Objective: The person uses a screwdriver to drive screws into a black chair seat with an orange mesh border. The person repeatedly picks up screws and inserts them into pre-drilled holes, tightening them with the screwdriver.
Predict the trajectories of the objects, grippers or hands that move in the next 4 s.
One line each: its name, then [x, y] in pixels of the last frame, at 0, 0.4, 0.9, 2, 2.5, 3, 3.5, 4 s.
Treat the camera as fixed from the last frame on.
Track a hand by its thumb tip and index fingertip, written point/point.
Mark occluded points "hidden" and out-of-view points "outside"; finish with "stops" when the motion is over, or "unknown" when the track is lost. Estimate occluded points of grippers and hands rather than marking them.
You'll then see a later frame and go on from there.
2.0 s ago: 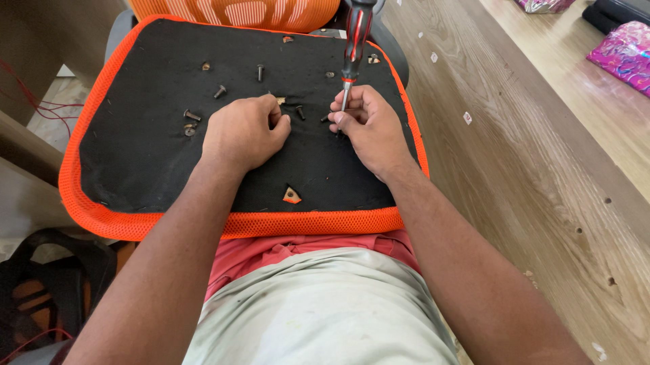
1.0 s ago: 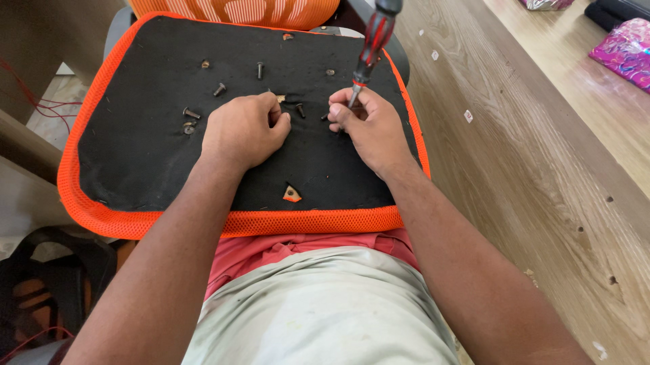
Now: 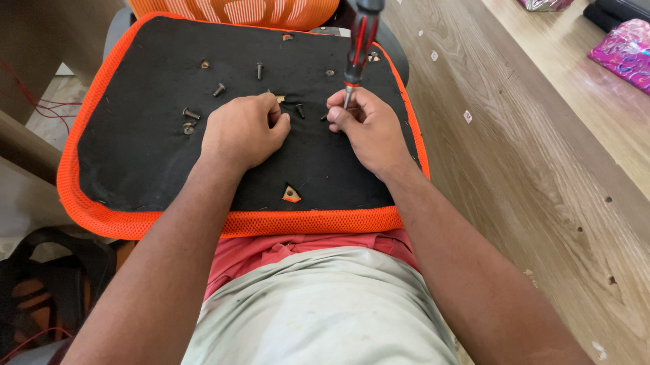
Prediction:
red and black screwdriver: [355, 62] [358, 63] [347, 61] [352, 61] [354, 61] [344, 61] stops

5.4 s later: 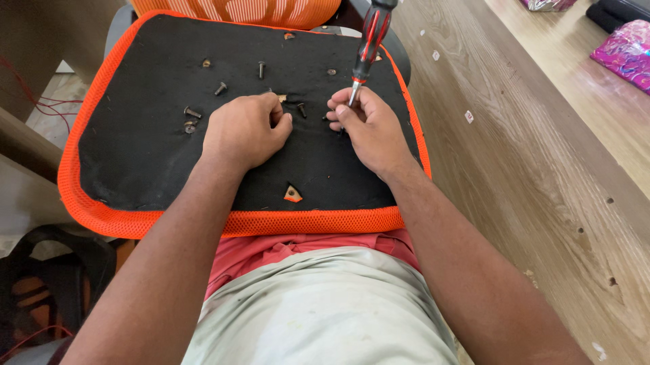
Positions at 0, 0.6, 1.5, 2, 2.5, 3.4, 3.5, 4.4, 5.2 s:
red and black screwdriver: [364, 62] [354, 60] [355, 60] [356, 62] [351, 62] [352, 62] [344, 62] [354, 61] [356, 63]

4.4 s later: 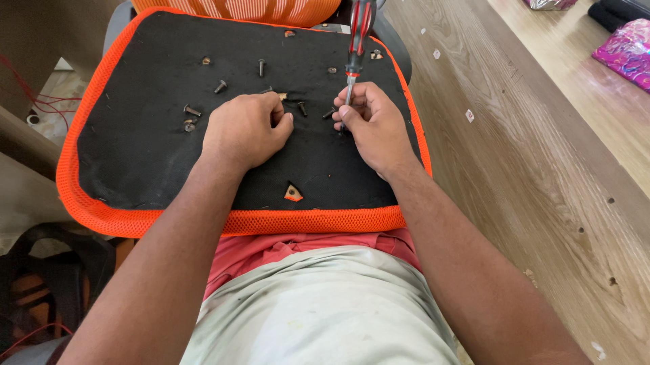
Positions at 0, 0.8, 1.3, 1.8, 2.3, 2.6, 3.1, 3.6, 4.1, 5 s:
red and black screwdriver: [355, 59] [358, 61] [346, 61] [353, 59] [362, 60] [343, 60] [341, 62] [336, 61] [316, 64] [269, 104]
left hand: [288, 118]/[275, 123] [287, 118]/[274, 124] [286, 118]/[274, 125] [288, 119]/[275, 125] [288, 120]/[274, 127] [288, 120]/[275, 124] [288, 119]/[274, 126] [288, 121]/[275, 127] [289, 121]/[274, 126] [255, 137]/[243, 124]
right hand: [342, 109]/[340, 100] [340, 109]/[337, 103] [337, 113]/[337, 107] [340, 110]/[338, 99] [341, 109]/[339, 101] [336, 113]/[335, 104] [334, 111]/[335, 106] [336, 111]/[334, 103] [338, 111]/[333, 103] [285, 124]/[298, 115]

